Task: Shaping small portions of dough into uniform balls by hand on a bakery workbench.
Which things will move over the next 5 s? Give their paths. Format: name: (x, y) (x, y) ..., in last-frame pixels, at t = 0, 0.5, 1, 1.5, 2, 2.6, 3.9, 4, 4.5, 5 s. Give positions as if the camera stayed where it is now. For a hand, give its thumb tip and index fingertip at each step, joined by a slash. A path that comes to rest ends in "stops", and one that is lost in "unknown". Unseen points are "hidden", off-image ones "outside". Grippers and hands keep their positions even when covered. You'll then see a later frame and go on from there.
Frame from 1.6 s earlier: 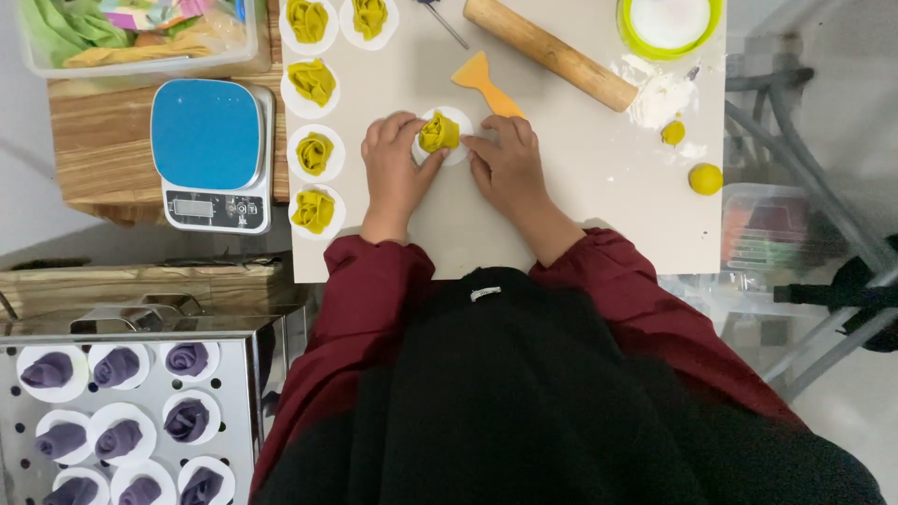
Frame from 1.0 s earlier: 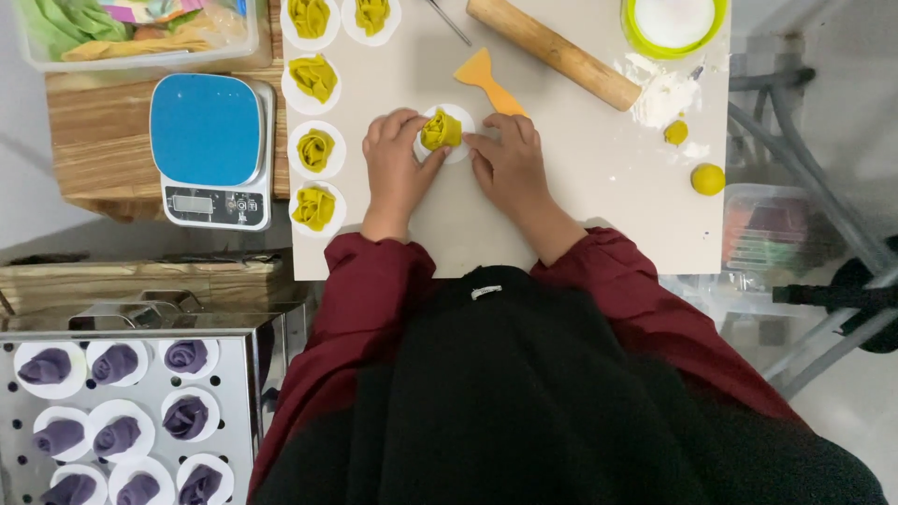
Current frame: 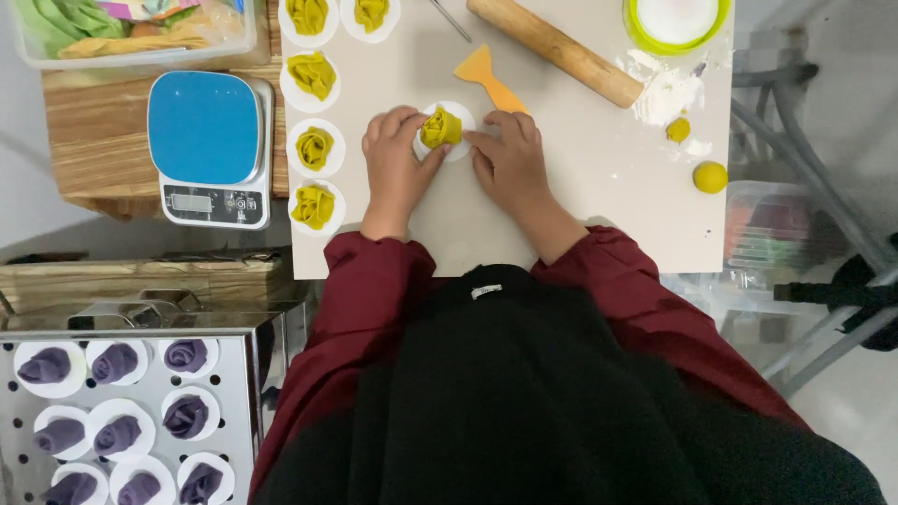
left hand: (446, 148)/(428, 123) (446, 148)/(428, 123) (446, 149)/(428, 123) (446, 150)/(428, 124) (447, 150)/(429, 123) (446, 149)/(430, 123) (448, 141)/(439, 106) (448, 142)/(438, 106) (453, 137)/(426, 99) (452, 139)/(421, 96)

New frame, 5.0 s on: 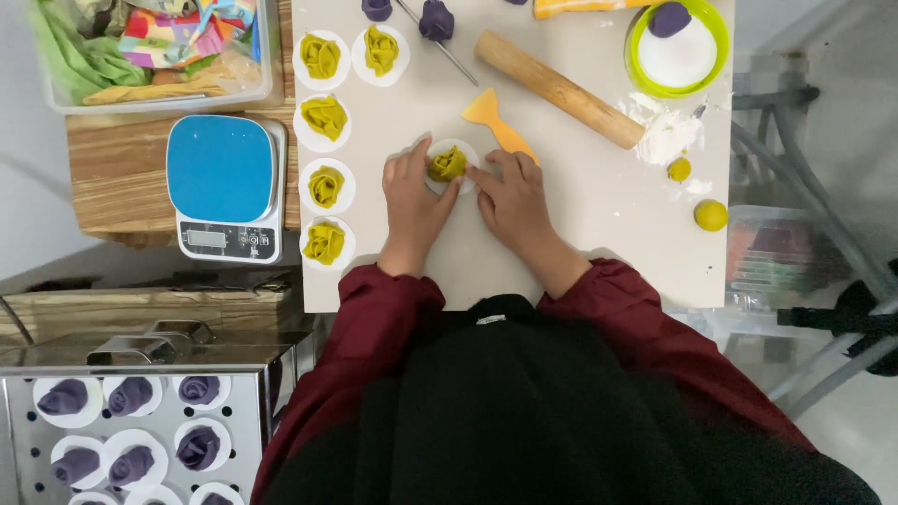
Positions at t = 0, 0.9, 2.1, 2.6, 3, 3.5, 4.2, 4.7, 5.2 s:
yellow dough rose on white paper liner: (448, 164) (448, 162) (447, 163) (448, 163) (448, 163) (440, 157) (365, 110) (369, 118) (369, 118)
purple dough ball: (515, 1) (515, 1) (515, 1) (515, 1) (515, 1) (515, 1) (515, 1) outside outside
left hand: (459, 180)/(430, 140) (459, 176)/(428, 143) (460, 178)/(430, 145) (460, 178)/(430, 145) (461, 178)/(431, 144) (446, 176)/(420, 138) (413, 184)/(387, 151) (416, 187)/(394, 155) (420, 185)/(396, 154)
right hand: (484, 186)/(471, 174) (486, 186)/(470, 173) (487, 187)/(470, 174) (486, 187)/(470, 174) (487, 187)/(470, 175) (480, 185)/(465, 173) (412, 143)/(395, 126) (488, 27)/outside outside/(501, 5)

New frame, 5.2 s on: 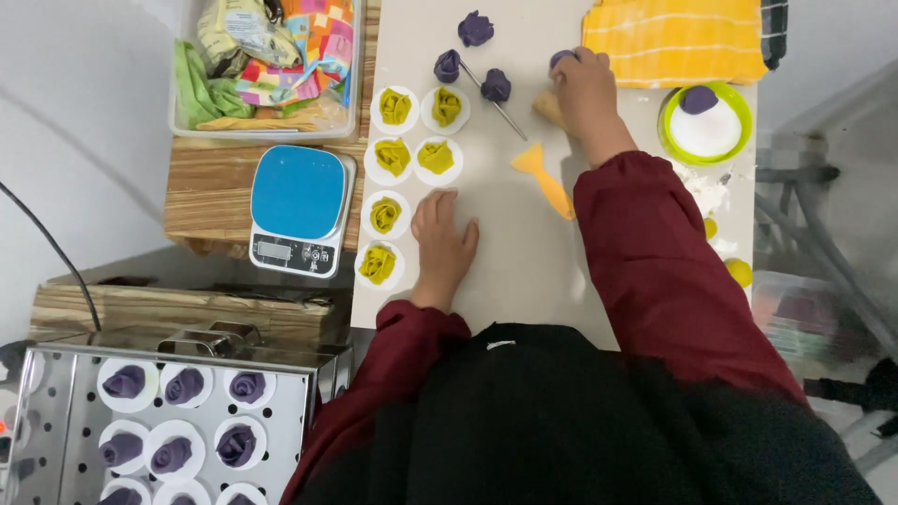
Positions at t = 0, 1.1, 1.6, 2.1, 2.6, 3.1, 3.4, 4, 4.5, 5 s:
purple dough ball: (563, 60) (559, 63) (558, 63) (510, 220) (521, 223) (517, 225) (522, 227) stops
left hand: (472, 222)/(455, 192) (473, 220)/(456, 195) (472, 221)/(457, 196) (523, 233)/(504, 215) (532, 228)/(521, 221) (535, 226)/(512, 219) (539, 227)/(514, 241) (541, 229)/(514, 235) (541, 229)/(516, 242) (538, 226)/(514, 244)
right hand: (565, 72)/(555, 77) (562, 73)/(558, 49) (547, 74)/(557, 52) (508, 236)/(506, 204) (524, 235)/(526, 200) (520, 233)/(518, 210) (530, 232)/(536, 202) (532, 226)/(533, 213) (537, 229)/(526, 212) (535, 230)/(530, 230)

